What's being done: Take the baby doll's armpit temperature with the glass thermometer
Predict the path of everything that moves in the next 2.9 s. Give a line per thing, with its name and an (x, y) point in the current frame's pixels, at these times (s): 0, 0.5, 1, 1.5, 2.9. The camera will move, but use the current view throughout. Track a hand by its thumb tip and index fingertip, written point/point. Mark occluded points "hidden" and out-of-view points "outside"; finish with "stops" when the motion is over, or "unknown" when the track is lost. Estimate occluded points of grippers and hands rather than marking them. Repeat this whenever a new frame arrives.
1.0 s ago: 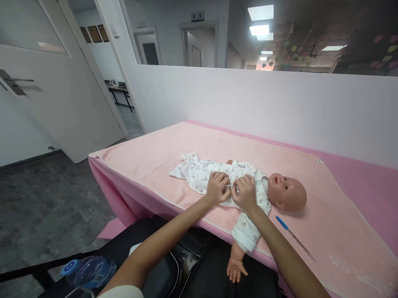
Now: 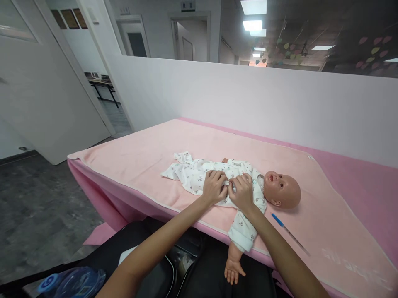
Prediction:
left hand: (225, 185)/(227, 182) (224, 183)/(225, 182) (224, 180)/(221, 184) (218, 181)/(221, 179) (218, 193)/(215, 182)

